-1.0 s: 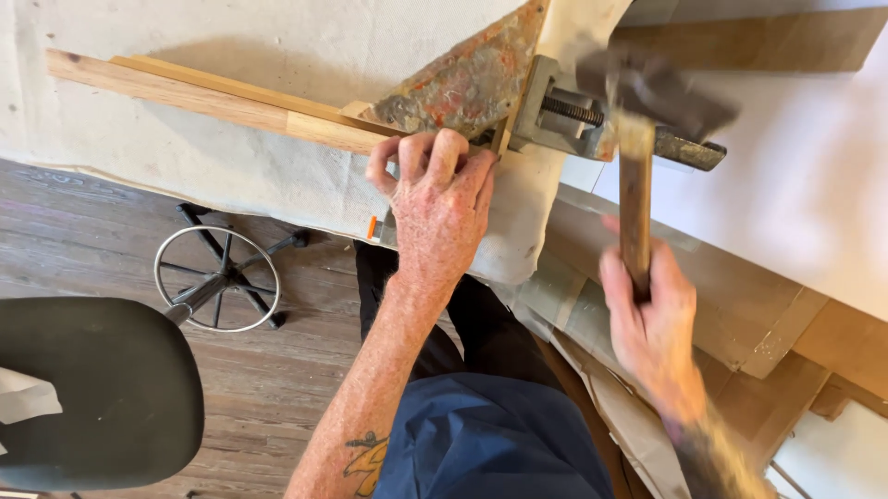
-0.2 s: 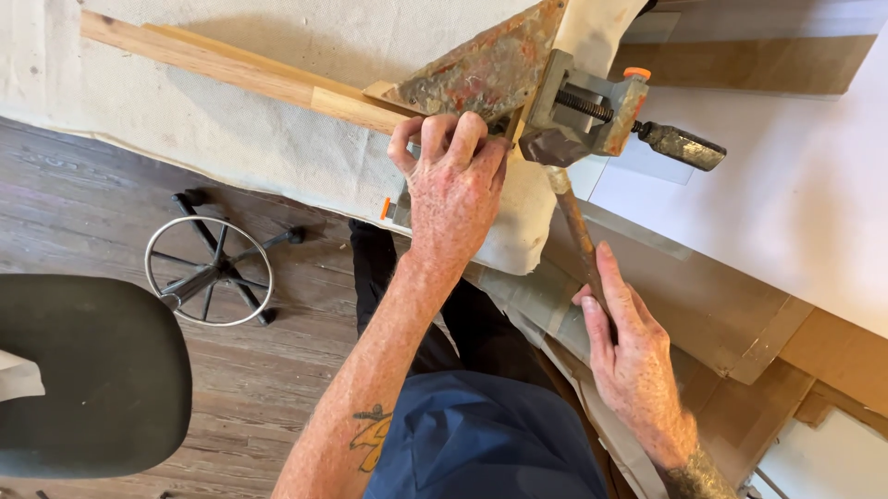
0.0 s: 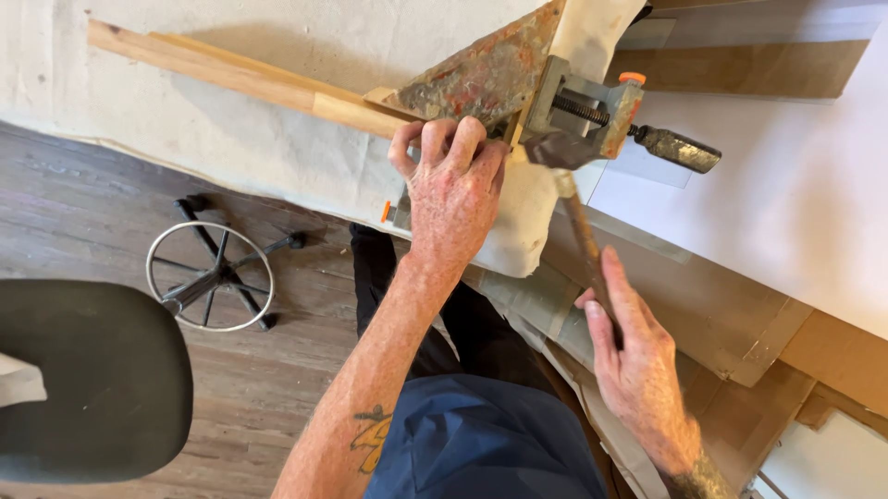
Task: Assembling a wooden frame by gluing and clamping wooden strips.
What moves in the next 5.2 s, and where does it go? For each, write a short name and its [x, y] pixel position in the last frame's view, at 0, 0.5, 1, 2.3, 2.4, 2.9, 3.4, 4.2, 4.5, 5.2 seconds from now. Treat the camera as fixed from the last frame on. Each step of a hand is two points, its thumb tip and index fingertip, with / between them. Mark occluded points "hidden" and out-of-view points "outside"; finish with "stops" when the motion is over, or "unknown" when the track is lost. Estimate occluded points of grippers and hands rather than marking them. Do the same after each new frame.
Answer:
wooden-handled hammer: [579, 225] [672, 248] [596, 228] [769, 293] [588, 242] [670, 239] [628, 236] outside outside outside
black clamp screw handle: [677, 150] [677, 150] [677, 150] [677, 150] [677, 150] [677, 150] [677, 150] [677, 150] [677, 150] [652, 134]
black clamp screw handle: hidden hidden hidden hidden hidden hidden hidden [383, 305] [400, 292] [427, 293]
left hand: [485, 148]/[496, 156] [501, 183]/[506, 97] [496, 177]/[510, 67] [496, 177]/[511, 67] [496, 177]/[511, 66] [499, 194]/[516, 135] [510, 203]/[495, 170] [337, 298]/[345, 313] [424, 301]/[410, 277] [462, 292]/[433, 319]
right hand: [593, 310]/[611, 252] [648, 359]/[647, 309] [595, 330]/[595, 310] [633, 341]/[632, 327] [604, 319]/[611, 309] [641, 337]/[634, 325] [634, 339]/[623, 316] outside outside [639, 141]/[663, 151]

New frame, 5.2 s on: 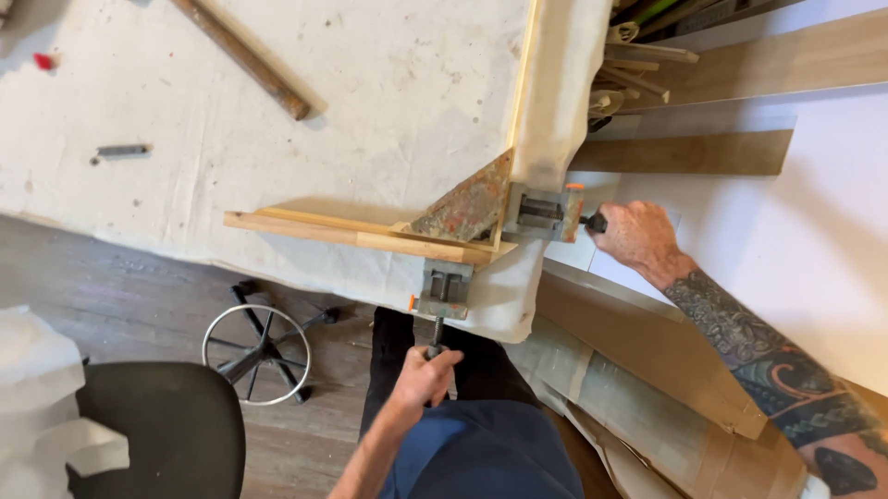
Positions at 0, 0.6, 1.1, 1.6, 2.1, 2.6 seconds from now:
paint-stained triangular block: [472, 205] [472, 205] [472, 205] [472, 205] [472, 205] [472, 173]
black clamp screw handle: [605, 223] [626, 236] [628, 245] [624, 243] stops
black clamp screw handle: [433, 360] [428, 365] [424, 380] [422, 376] stops
left hand: [462, 358]/[439, 382] [441, 370]/[423, 367] [423, 360]/[439, 365] [410, 360]/[445, 373] [446, 254]/[405, 206] [469, 211]/[443, 145]
right hand: [595, 230]/[615, 236] [631, 226]/[623, 259] [626, 248]/[626, 234] [633, 255]/[633, 234] [650, 245]/[651, 228] [664, 248]/[664, 239]

